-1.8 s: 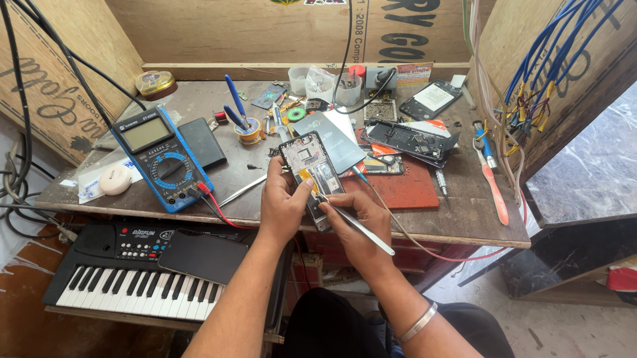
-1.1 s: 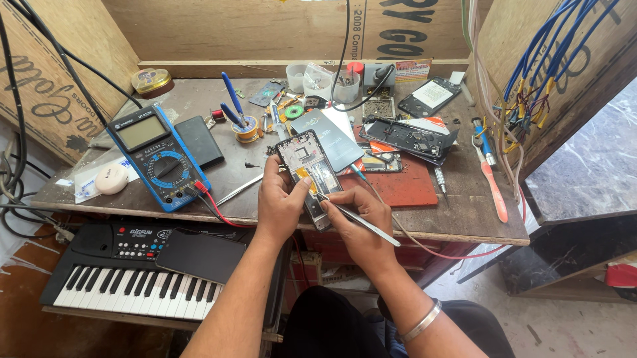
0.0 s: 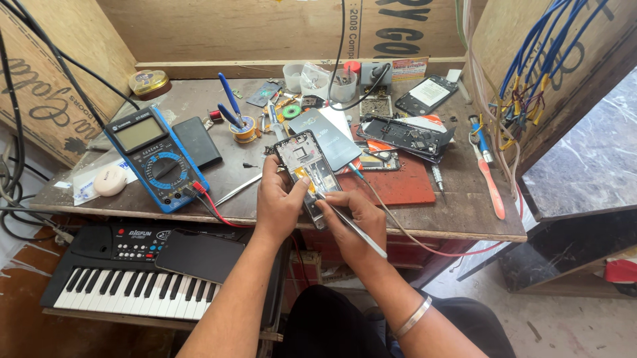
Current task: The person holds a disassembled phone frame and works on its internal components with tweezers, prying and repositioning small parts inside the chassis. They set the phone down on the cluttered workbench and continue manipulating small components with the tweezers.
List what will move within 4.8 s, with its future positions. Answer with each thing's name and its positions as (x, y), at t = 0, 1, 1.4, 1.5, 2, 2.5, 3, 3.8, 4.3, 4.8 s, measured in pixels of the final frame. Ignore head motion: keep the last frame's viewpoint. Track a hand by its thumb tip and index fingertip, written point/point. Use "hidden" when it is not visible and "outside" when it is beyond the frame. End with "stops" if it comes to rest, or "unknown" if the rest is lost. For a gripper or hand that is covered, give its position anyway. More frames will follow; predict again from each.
disassembled phone frame: (310, 177) (310, 176) (310, 176) (310, 176) (310, 178) (315, 182) (316, 184) (316, 185) (318, 186) (320, 189)
metal tweezers: (353, 228) (360, 218) (358, 215) (359, 215) (364, 215) (362, 212) (364, 209) (362, 209) (365, 203) (371, 191)
left hand: (306, 178)/(293, 160) (306, 178)/(294, 156) (306, 178)/(294, 156) (306, 177)/(295, 156) (307, 178)/(296, 157) (307, 172)/(307, 155) (306, 172)/(312, 159) (306, 172)/(312, 159) (308, 174)/(315, 162) (312, 176)/(317, 162)
right hand: (321, 205)/(329, 199) (322, 203)/(328, 198) (322, 202)/(326, 199) (322, 203)/(325, 200) (327, 202)/(331, 198) (327, 210)/(331, 201) (326, 210)/(328, 199) (324, 206)/(328, 200) (326, 199)/(339, 203) (328, 190)/(346, 194)

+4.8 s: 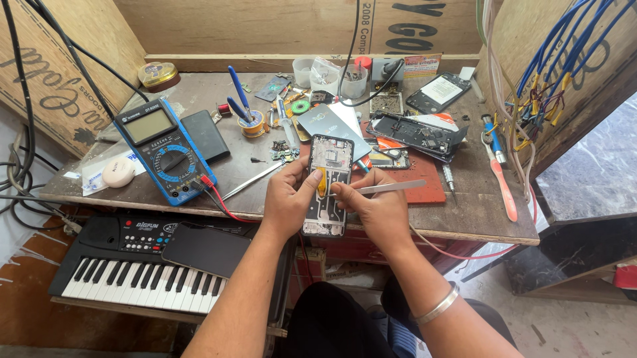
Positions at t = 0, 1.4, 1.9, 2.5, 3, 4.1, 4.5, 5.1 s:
metal tweezers: (379, 189) (392, 192) (389, 197) (365, 224) (364, 228) (351, 231) (356, 222) (356, 231)
left hand: (320, 173)/(325, 159) (319, 169)/(321, 152) (316, 169)/(318, 151) (325, 179)/(316, 149) (328, 182)/(320, 150) (329, 188)/(325, 153) (326, 186)/(327, 154) (324, 182)/(324, 155)
right hand: (336, 188)/(353, 192) (353, 185)/(357, 192) (355, 190)/(350, 181) (329, 206)/(345, 196) (335, 204)/(346, 202) (336, 202)/(348, 197) (343, 195)/(358, 192) (332, 203)/(350, 203)

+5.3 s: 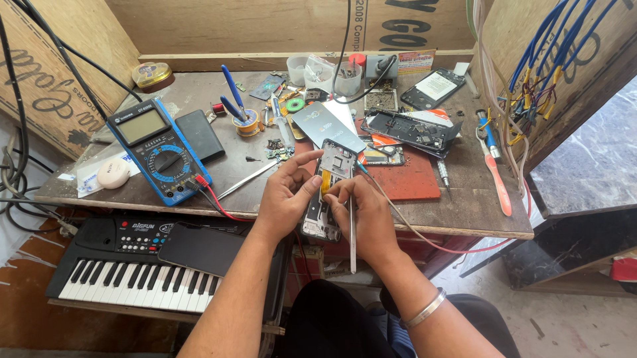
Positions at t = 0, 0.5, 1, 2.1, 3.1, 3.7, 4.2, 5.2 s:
disassembled phone frame: (329, 189) (331, 189) (334, 189) (334, 189) (333, 200) (332, 202) (332, 200) (333, 185)
metal tweezers: (352, 228) (356, 220) (363, 217) (379, 213) (381, 216) (355, 219) (372, 218) (374, 215)
left hand: (321, 181)/(321, 154) (322, 181)/(323, 154) (321, 182)/(319, 153) (320, 181)/(311, 147) (325, 191)/(322, 157) (326, 195)/(325, 158) (324, 191)/(325, 159) (322, 186)/(307, 143)
right hand: (330, 198)/(346, 200) (337, 190)/(351, 191) (342, 187)/(356, 190) (353, 184)/(368, 185) (359, 177)/(372, 184) (340, 183)/(351, 190) (347, 185)/(365, 190) (339, 195)/(368, 189)

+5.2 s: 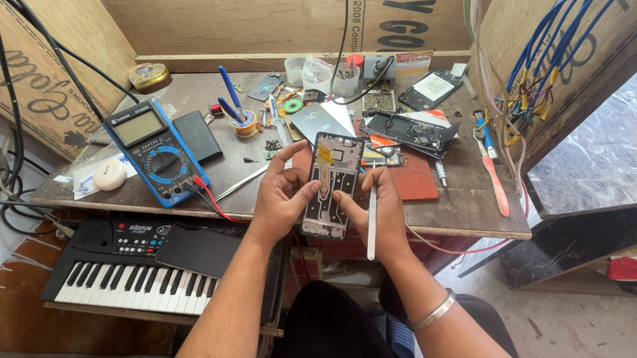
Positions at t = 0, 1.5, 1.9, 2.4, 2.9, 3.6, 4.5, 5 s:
disassembled phone frame: (331, 186) (332, 182) (329, 185) (326, 188) (325, 189) (321, 186) stops
metal tweezers: (372, 216) (368, 222) (371, 220) (369, 217) (373, 214) (390, 214) (375, 203) (374, 202)
left hand: (320, 187)/(305, 144) (323, 188)/(322, 176) (322, 190)/(321, 176) (317, 176)/(317, 181) (314, 179)/(319, 173) (307, 169)/(307, 169) (310, 167)/(308, 166) (305, 165)/(303, 164)
right hand: (337, 196)/(367, 190) (335, 196)/(365, 197) (336, 196)/(364, 194) (333, 197)/(361, 196) (339, 190)/(363, 188) (365, 187)/(376, 180) (337, 196)/(340, 184) (335, 197)/(339, 183)

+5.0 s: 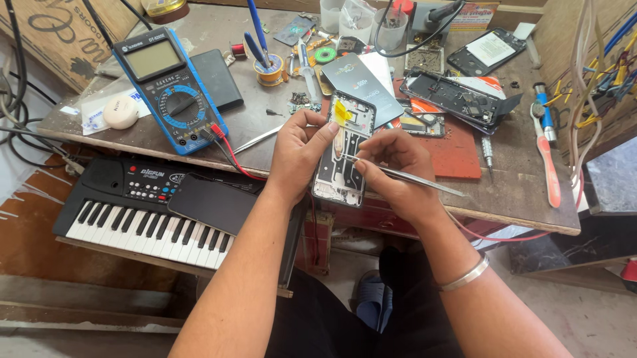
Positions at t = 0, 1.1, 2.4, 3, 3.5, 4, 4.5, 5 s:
metal tweezers: (404, 176) (402, 171) (400, 173) (398, 173) (397, 174) (396, 175) (409, 164) (415, 155)
left hand: (333, 126)/(330, 124) (329, 124)/(327, 125) (327, 124)/(326, 127) (327, 124)/(326, 126) (329, 124)/(328, 127) (328, 125)/(330, 129) (335, 127)/(336, 131) (340, 126)/(341, 132)
right hand: (361, 165)/(368, 150) (357, 163)/(367, 160) (356, 165)/(366, 164) (354, 163)/(363, 159) (351, 167)/(362, 160) (350, 169)/(366, 163) (363, 159)/(375, 159) (370, 149)/(382, 150)

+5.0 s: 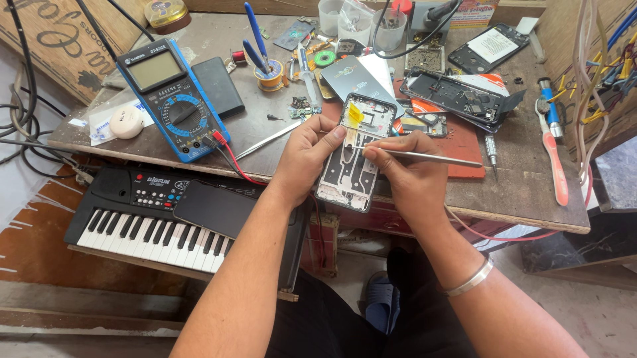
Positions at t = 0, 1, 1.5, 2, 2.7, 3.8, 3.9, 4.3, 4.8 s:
metal tweezers: (418, 155) (426, 148) (409, 163) (420, 157) (432, 159) (412, 165) (414, 165) (439, 172) (414, 187)
left hand: (341, 129)/(343, 134) (347, 134)/(351, 134) (351, 149)/(357, 126) (356, 157)/(364, 131) (362, 160)/(370, 139) (352, 150)/(353, 137) (350, 149)/(352, 136) (353, 155)/(355, 140) (357, 164)/(362, 150)
right hand: (372, 151)/(384, 151) (386, 138)/(399, 140) (367, 154)/(383, 145) (377, 148)/(390, 147) (390, 145)/(410, 146) (375, 151)/(394, 143) (377, 152)/(394, 143) (404, 143)/(410, 141) (373, 154)/(396, 155)

